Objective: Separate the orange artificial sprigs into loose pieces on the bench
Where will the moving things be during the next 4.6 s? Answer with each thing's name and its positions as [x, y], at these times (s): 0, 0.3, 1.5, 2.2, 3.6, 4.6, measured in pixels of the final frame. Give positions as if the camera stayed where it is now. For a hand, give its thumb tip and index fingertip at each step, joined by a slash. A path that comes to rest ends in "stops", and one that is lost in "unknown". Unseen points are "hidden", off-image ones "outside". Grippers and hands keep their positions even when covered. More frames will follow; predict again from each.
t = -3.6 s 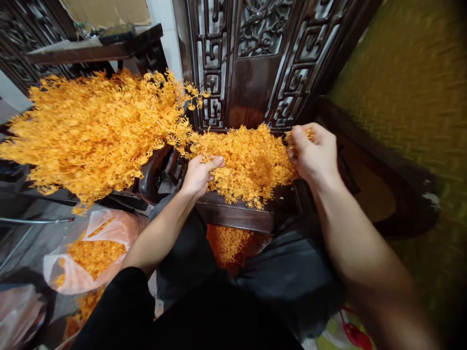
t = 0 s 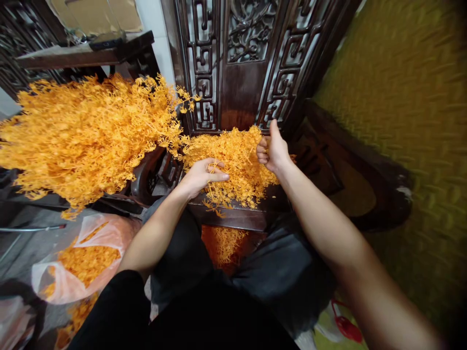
orange artificial sprig: [218, 190] [218, 188] [199, 148] [211, 164] [198, 148] hidden
left hand: [230, 177]/[223, 167] [228, 165]/[222, 163] [201, 146]/[204, 150] [204, 151]/[207, 154] [198, 146]/[202, 150] [219, 159]/[217, 165]
right hand: [274, 117]/[258, 143] [272, 124]/[252, 131] [277, 157]/[286, 151] [276, 132]/[265, 151] [203, 199]/[207, 208] [221, 257]/[222, 255]

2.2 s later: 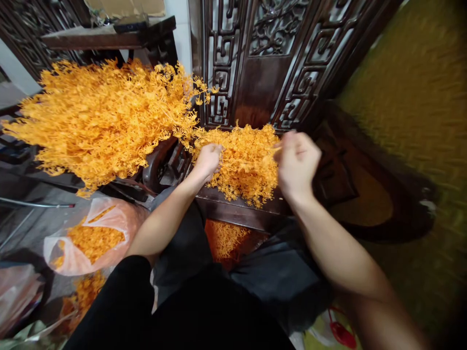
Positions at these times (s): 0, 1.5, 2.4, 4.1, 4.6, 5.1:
orange artificial sprig: [222, 158] [211, 141] hidden hidden hidden hidden
left hand: [216, 144]/[219, 148] [211, 139]/[214, 143] [231, 153]/[228, 160] unknown
right hand: [298, 129]/[282, 149] [213, 191]/[215, 201] [222, 251]/[223, 248] unknown

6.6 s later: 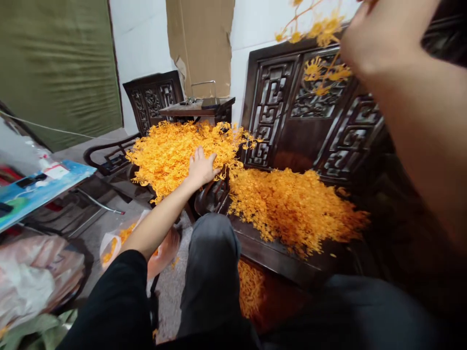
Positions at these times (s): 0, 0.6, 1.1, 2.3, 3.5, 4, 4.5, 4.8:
orange artificial sprig: hidden [344, 150] [283, 207] [298, 208] [308, 209] [307, 203] [304, 210] [316, 215]
left hand: [221, 170]/[215, 154] [283, 187]/[281, 175] [303, 178]/[295, 175] [312, 205]/[306, 190] [301, 208]/[297, 202] [301, 208]/[296, 206] [310, 194]/[303, 188] [298, 194]/[294, 194]

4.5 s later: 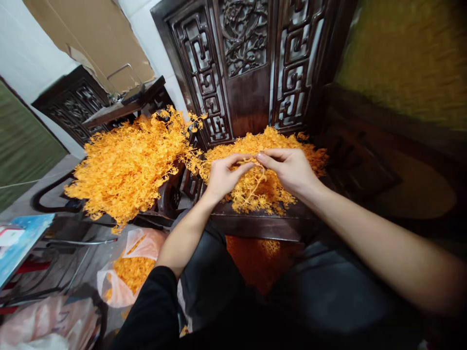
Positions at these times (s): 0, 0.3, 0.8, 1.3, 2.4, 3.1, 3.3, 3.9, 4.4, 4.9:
orange artificial sprig: [255, 183] [267, 182] [266, 180] [262, 175] [262, 177] [262, 179] [263, 180] [256, 187] [264, 201] [262, 194]
left hand: [255, 164]/[250, 159] [247, 168]/[244, 169] [248, 172]/[257, 162] [247, 169]/[253, 167] [253, 164]/[246, 162] [241, 164]/[253, 158] [257, 173]/[255, 170] [254, 161]/[253, 136] [277, 196]/[275, 185] [268, 191]/[262, 194]
right hand: [255, 155]/[258, 164] [262, 150]/[263, 158] [261, 150]/[264, 156] [263, 147]/[269, 155] [260, 152]/[268, 159] [256, 158]/[263, 164] [258, 156]/[265, 161] [247, 169]/[252, 176] [253, 165]/[255, 171] [255, 169]/[263, 170]

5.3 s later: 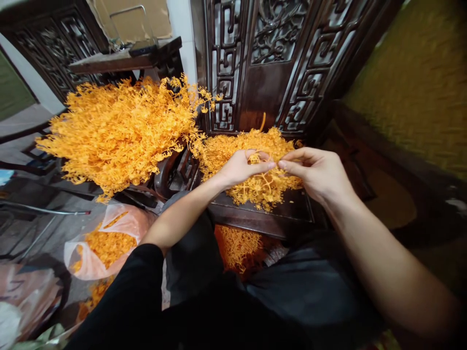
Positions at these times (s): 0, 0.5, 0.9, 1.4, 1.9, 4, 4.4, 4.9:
left hand: [279, 166]/[271, 166] [270, 176]/[268, 174] [282, 151]/[266, 173] [275, 159]/[254, 166] [289, 191]/[272, 186] [268, 168]/[278, 163] [278, 182]/[255, 191] [259, 163]/[248, 182]
right hand: [272, 166]/[280, 163] [271, 171]/[266, 166] [276, 169]/[275, 171] [282, 165]/[278, 157] [284, 149]/[289, 161] [259, 186]/[270, 183] [275, 180]/[283, 178] [272, 166]/[284, 128]

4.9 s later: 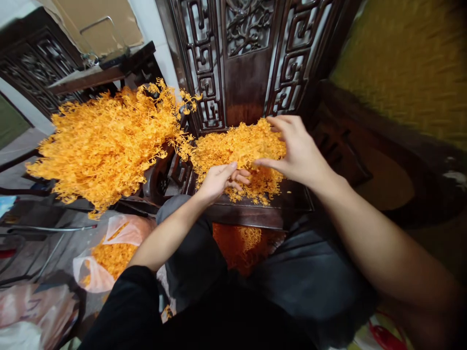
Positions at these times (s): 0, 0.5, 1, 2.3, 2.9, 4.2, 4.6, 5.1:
left hand: [241, 161]/[234, 181] [244, 165]/[240, 187] [224, 156]/[215, 179] [226, 147]/[217, 169] [222, 147]/[216, 169] [233, 155]/[223, 159] [236, 171]/[228, 174] [229, 158]/[208, 163]
right hand: [254, 163]/[261, 122] [251, 143]/[250, 140] [280, 119]/[281, 126] [274, 112]/[272, 127] [266, 138]/[267, 125] [236, 141]/[244, 152] [230, 153]/[237, 166] [244, 147]/[247, 149]

